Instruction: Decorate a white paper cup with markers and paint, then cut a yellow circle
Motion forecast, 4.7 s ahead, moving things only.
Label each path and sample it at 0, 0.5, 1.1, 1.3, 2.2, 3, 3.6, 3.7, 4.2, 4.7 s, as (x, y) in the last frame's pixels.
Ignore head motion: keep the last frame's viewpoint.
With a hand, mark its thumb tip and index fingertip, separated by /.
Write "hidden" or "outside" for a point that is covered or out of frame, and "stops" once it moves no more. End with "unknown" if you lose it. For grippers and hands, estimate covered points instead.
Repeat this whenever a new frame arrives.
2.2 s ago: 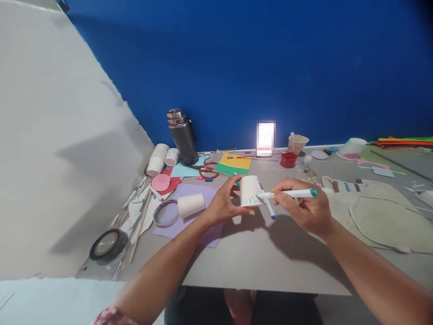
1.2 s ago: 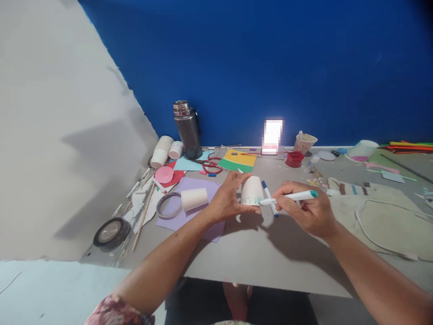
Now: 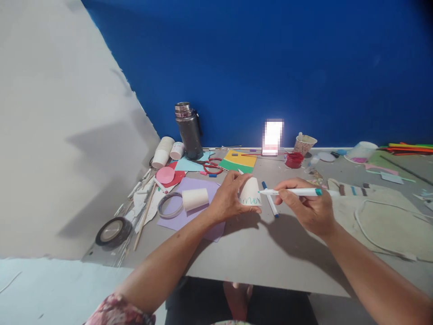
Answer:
white paper cup with drawings: (250, 192) (250, 192) (250, 194) (253, 192) (254, 180) (253, 181) (256, 186) (256, 187) (264, 186) (256, 186)
white marker with green end: (291, 192) (288, 193) (264, 185) (270, 182) (297, 172) (304, 184) (292, 178) (278, 178) (284, 173) (306, 182)
left hand: (264, 215)/(254, 177) (263, 215)/(255, 177) (262, 211)/(250, 165) (258, 209)/(249, 164) (252, 196)/(247, 168) (245, 197)/(246, 166) (250, 202)/(250, 170) (251, 203)/(253, 172) (261, 209)/(254, 168) (251, 202)/(252, 172)
right hand: (279, 191)/(274, 195) (276, 192)/(272, 198) (261, 211)/(255, 181) (266, 204)/(261, 176) (287, 175)/(286, 164) (294, 181)/(289, 187) (276, 186)/(275, 172) (262, 206)/(264, 174) (276, 204)/(273, 169) (306, 180)/(288, 180)

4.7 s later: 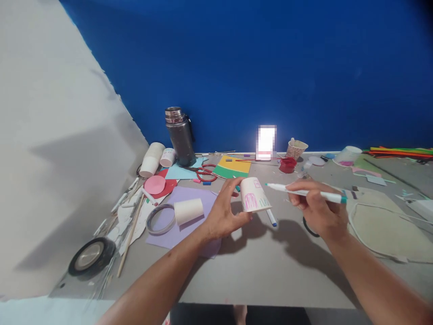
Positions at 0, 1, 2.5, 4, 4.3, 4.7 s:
white paper cup with drawings: (254, 195) (255, 195) (257, 196) (235, 178) stops
white marker with green end: (306, 192) (315, 198) (327, 190) (268, 209) (253, 224) (258, 221)
white marker with blue end: (271, 216) (271, 216) (271, 216) (271, 216) (271, 216) (290, 202)
left hand: (250, 213)/(249, 181) (250, 214)/(249, 179) (254, 220)/(254, 180) (239, 196)/(226, 171) stops
right hand: (307, 190)/(288, 190) (301, 193)/(290, 197) (263, 217)/(269, 171) (257, 203)/(254, 196) (252, 214)/(246, 217) (261, 204)/(259, 194)

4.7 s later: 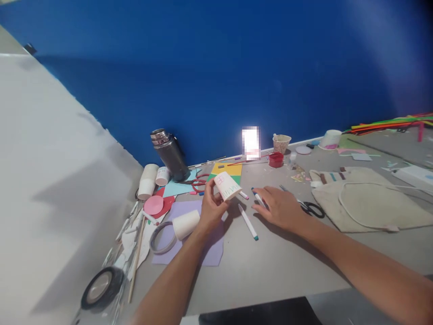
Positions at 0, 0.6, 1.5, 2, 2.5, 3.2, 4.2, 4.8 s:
white paper cup with drawings: (227, 186) (218, 187) (247, 198) (252, 201) (255, 209) (255, 209) (245, 192) (237, 201)
white marker with blue end: (260, 200) (253, 196) (261, 178) (272, 171) (264, 193) hidden hidden (239, 191)
blue marker cap: (254, 191) (250, 193) (266, 166) (258, 165) (242, 197) (226, 223) hidden hidden
left hand: (233, 199)/(219, 179) (206, 191)/(228, 186) (245, 214)/(236, 186) (242, 213)/(247, 191) (241, 203)/(243, 187) (217, 226)/(221, 229) (244, 205)/(239, 179) (239, 214)/(236, 188)
right hand: (255, 204)/(253, 194) (263, 205)/(257, 195) (264, 185)/(270, 181) (268, 180)/(264, 180) (259, 200)/(255, 205) (277, 182)/(263, 172) (281, 175)/(279, 181) (259, 206)/(257, 210)

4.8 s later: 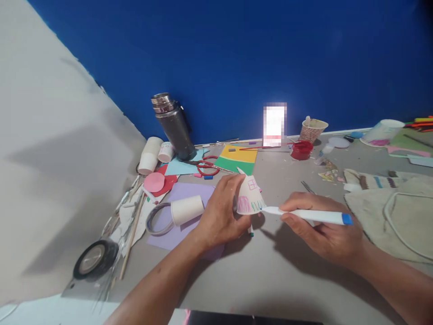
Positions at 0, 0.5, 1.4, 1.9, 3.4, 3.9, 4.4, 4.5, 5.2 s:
white paper cup with drawings: (250, 196) (252, 199) (253, 198) (253, 197) (257, 192) (257, 192) (258, 192) (259, 192) (268, 204)
white marker with blue end: (306, 215) (297, 223) (307, 220) (311, 217) (342, 200) (340, 201) (341, 202) (356, 194) (288, 189)
left hand: (249, 211)/(251, 180) (248, 215)/(253, 182) (249, 213)/(253, 182) (249, 215)/(250, 181) (250, 212)/(245, 175) (253, 213)/(245, 177) (256, 212)/(245, 177) (259, 213)/(244, 176) (269, 245)/(254, 175)
right hand: (284, 211)/(280, 215) (278, 220)/(273, 225) (285, 214)/(281, 223) (289, 213)/(285, 222) (314, 195)/(313, 206) (313, 196)/(313, 208) (317, 196)/(316, 211) (325, 189)/(318, 197) (272, 227)/(271, 177)

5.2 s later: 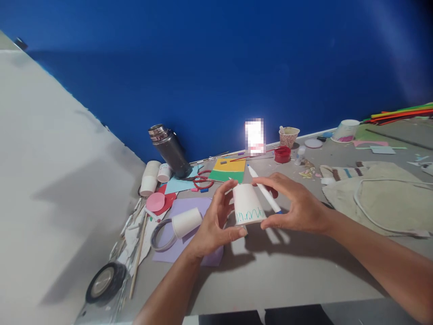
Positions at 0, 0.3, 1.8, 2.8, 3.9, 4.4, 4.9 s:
white paper cup with drawings: (248, 204) (246, 204) (243, 200) (243, 199) (241, 197) stops
white marker with blue end: (265, 190) (271, 191) (294, 203) (301, 199) (307, 195) stops
left hand: (250, 236)/(236, 182) (247, 225)/(241, 188) (244, 221)/(235, 187) stops
right hand: (258, 224)/(251, 182) (262, 213)/(254, 182) (276, 203)/(270, 213) (281, 198)/(276, 208) (285, 195)/(283, 204) stops

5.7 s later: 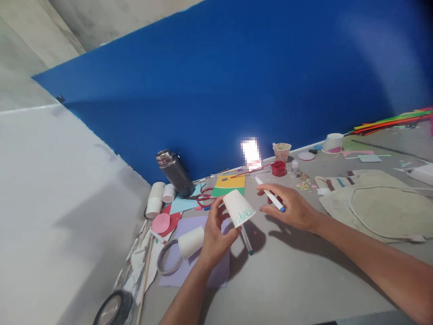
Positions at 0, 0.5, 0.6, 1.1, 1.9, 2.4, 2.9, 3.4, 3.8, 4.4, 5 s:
white paper cup with drawings: (239, 208) (241, 214) (244, 217) (253, 217) (252, 224) (237, 210) (231, 210) (239, 215) (234, 210) (236, 214) (238, 215)
white marker with blue end: (270, 194) (262, 194) (257, 200) (264, 203) (262, 208) (263, 200) (274, 211) (288, 222) (283, 219) (289, 222) (282, 221)
left hand: (241, 224)/(227, 197) (244, 229)/(231, 200) (247, 234)/(236, 201) (255, 244)/(238, 200) (257, 245)/(244, 203) (241, 228)/(235, 197) (232, 225)/(224, 199) (240, 233)/(232, 203) (234, 226)/(225, 200) (235, 230)/(229, 202) (239, 232)/(233, 205)
right hand: (261, 205)/(255, 190) (258, 214)/(248, 189) (258, 226)/(242, 193) (264, 235)/(252, 196) (264, 232)/(250, 204) (263, 221)/(250, 196) (270, 213)/(257, 208) (275, 222)/(272, 227) (273, 220)/(269, 222) (276, 219)/(277, 228) (272, 220)/(270, 223)

